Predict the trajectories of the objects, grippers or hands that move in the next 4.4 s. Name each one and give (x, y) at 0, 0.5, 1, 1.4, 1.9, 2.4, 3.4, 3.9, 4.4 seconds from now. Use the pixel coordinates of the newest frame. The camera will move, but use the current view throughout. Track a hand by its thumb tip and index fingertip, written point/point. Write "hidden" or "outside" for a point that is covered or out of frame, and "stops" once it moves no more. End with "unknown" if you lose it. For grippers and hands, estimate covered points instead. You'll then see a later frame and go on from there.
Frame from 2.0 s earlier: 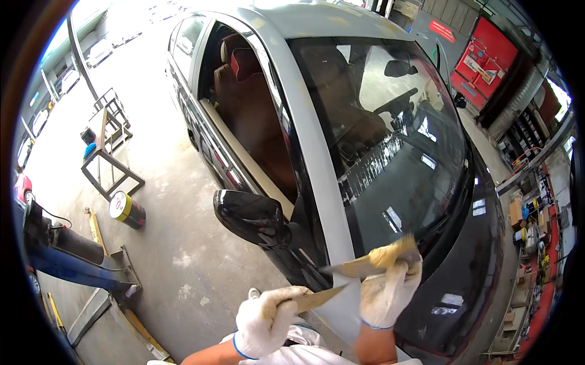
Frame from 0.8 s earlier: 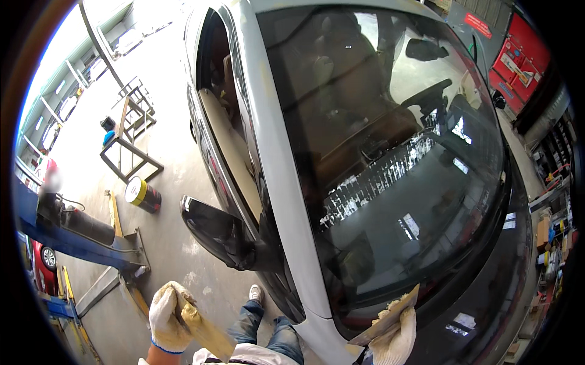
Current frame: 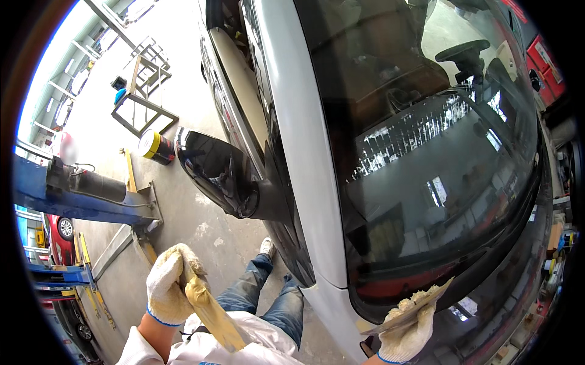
putty knife with a blob of yellow filler: (212, 315) (161, 291) (108, 170) (108, 107) (127, 44) outside outside outside outside
wide metal filler spreader: (409, 309) (393, 322) (227, 237) (138, 84) (179, 7) outside outside outside outside
left hand: (174, 256)/(189, 267) (123, 228)/(140, 241) (99, 147)/(102, 148) (103, 99)/(105, 97) (124, 40)/(126, 37) outside outside outside outside
right hand: (431, 307)/(428, 293) (416, 319)/(412, 302) (229, 235)/(272, 206) (130, 69)/(152, 60) outside outside outside outside outside

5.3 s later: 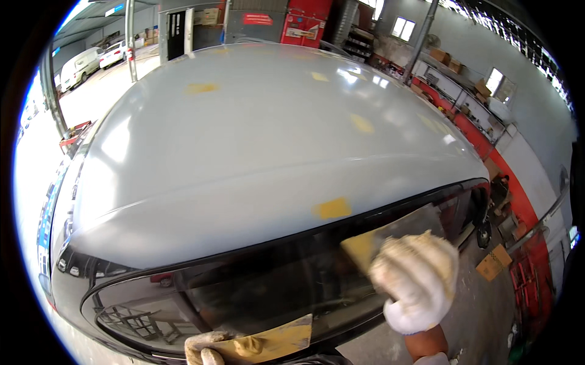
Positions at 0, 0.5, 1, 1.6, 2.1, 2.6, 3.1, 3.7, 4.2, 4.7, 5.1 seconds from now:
putty knife with a blob of yellow filler: (265, 342) (241, 349) (232, 349) (231, 347) (282, 351) (360, 315) (419, 269) (409, 262) (384, 278) (338, 307) (331, 309)
wide metal filler spreader: (393, 242) (290, 247) (280, 247) (381, 269) (451, 280) (482, 246) (503, 207) (500, 214) (497, 220) (488, 241) (480, 263)
left hand: (204, 351)/(216, 334) (181, 353)/(191, 337) (179, 352)/(189, 336) (179, 352)/(191, 338) (225, 359)/(235, 344) (325, 332)/(324, 318) (398, 278)/(394, 271) (386, 271)/(379, 264) (363, 284)/(369, 284) (319, 303)/(312, 295) (309, 307)/(317, 290)
right hand: (372, 277)/(377, 264) (266, 281)/(254, 268) (263, 276)/(249, 263) (365, 291)/(369, 286) (443, 293)/(452, 285) (480, 253)/(486, 246) (501, 209)/(500, 206) (501, 211)/(501, 207) (495, 223)/(498, 218) (486, 246)/(488, 239) (475, 267)/(480, 259)

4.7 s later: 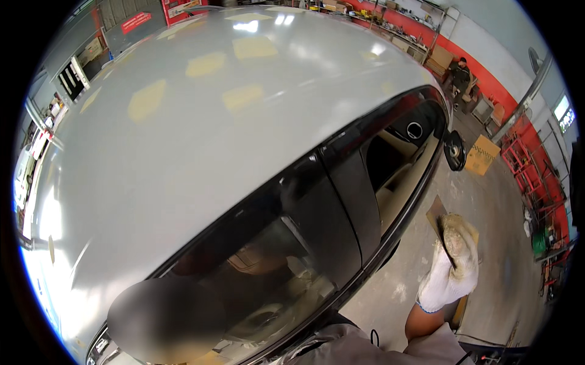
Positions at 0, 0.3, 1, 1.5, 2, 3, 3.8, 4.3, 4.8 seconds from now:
putty knife with a blob of yellow filler: (203, 358) (197, 360) (223, 348) (355, 257) (369, 240) (375, 229) (389, 310) outside hidden
wide metal filler spreader: (445, 233) (434, 266) (501, 191) (493, 95) (489, 98) (482, 102) (502, 116) (532, 145) hidden
left hand: (166, 364)/(164, 354) outside/(161, 352) (201, 359)/(184, 347) (339, 300)/(330, 280) (348, 292)/(344, 262) (387, 254)/(374, 233) outside/(350, 351) outside unknown
right hand: (441, 243)/(446, 231) (426, 273)/(435, 261) (492, 197)/(502, 188) (492, 105)/(489, 104) (483, 84)/(484, 84) (484, 104)/(490, 103) unknown

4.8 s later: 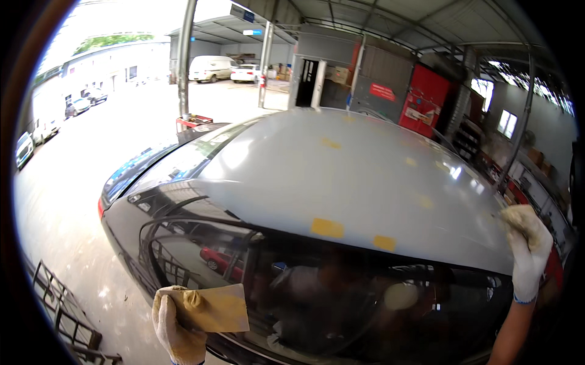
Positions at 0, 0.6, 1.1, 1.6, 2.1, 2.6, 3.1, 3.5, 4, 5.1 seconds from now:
putty knife with a blob of yellow filler: (212, 308) (236, 213) (191, 214) (141, 245) (143, 248) (140, 243) (137, 245) (135, 246) (142, 231) (133, 239)
wide metal filler spreader: (510, 219) (293, 192) (292, 182) (287, 160) (279, 157) (283, 166) (313, 139) (311, 151) (363, 153) (284, 121)
left hand: (168, 300)/(177, 292) (210, 225)/(211, 201) (168, 213)/(169, 203) (126, 227)/(127, 221) (127, 233)/(128, 227) (129, 228)/(130, 224) (125, 227)/(128, 224) (125, 224)/(126, 219) (117, 208)/(126, 202) (117, 221)/(127, 220)
right hand: (513, 236)/(510, 217) (266, 241)/(246, 223) (275, 221)/(264, 207) (295, 160)/(288, 155) (289, 158)/(283, 155) (293, 166)/(285, 162) (323, 140)/(317, 133) (320, 147)/(315, 136) (377, 158)/(366, 146) (298, 119)/(284, 111)

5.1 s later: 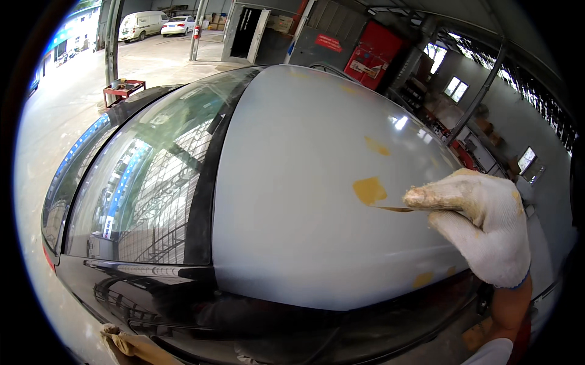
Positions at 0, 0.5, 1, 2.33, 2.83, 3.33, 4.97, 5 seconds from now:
putty knife with a blob of yellow filler: (142, 349) (121, 341) (136, 354) hidden outside outside outside outside
wide metal filler spreader: (411, 208) (450, 226) (468, 270) (489, 311) hidden hidden outside outside
left hand: (109, 340)/(115, 327) (116, 335)/(115, 320) (113, 343)/(120, 339) outside outside outside outside outside
right hand: (439, 216)/(421, 195) (463, 241)/(453, 217) (468, 284)/(472, 268) (490, 325)/(498, 312) unknown

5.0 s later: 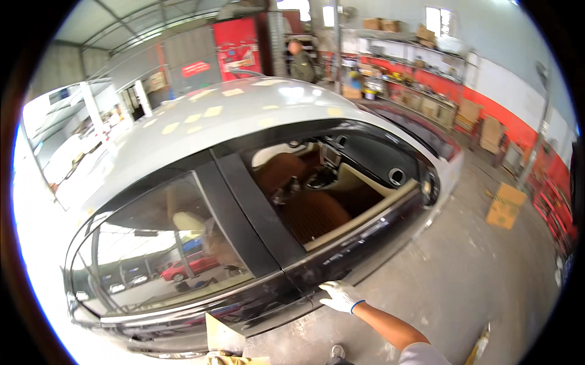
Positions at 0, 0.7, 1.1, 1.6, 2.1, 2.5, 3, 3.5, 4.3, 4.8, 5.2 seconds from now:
putty knife with a blob of yellow filler: (247, 360) outside outside outside (384, 339) (410, 228) (311, 87) (319, 92) (332, 88) (324, 83) (314, 104)
wide metal filler spreader: (224, 336) outside outside outside (387, 297) (406, 190) (402, 70) (383, 72) (336, 66) (331, 69) (339, 83)
black front car door with open window: (367, 222) (371, 222) (401, 237) (460, 259) (460, 259) (460, 259) (460, 259) (460, 259) hidden hidden hidden
right hand: (324, 301)/(323, 285) (337, 293)/(336, 290) (387, 324)/(386, 320) outside (420, 310)/(415, 293) (416, 190)/(415, 189) (407, 61)/(403, 64) (385, 61)/(386, 67) (346, 67)/(338, 64) (345, 68)/(335, 65) (352, 82)/(343, 81)

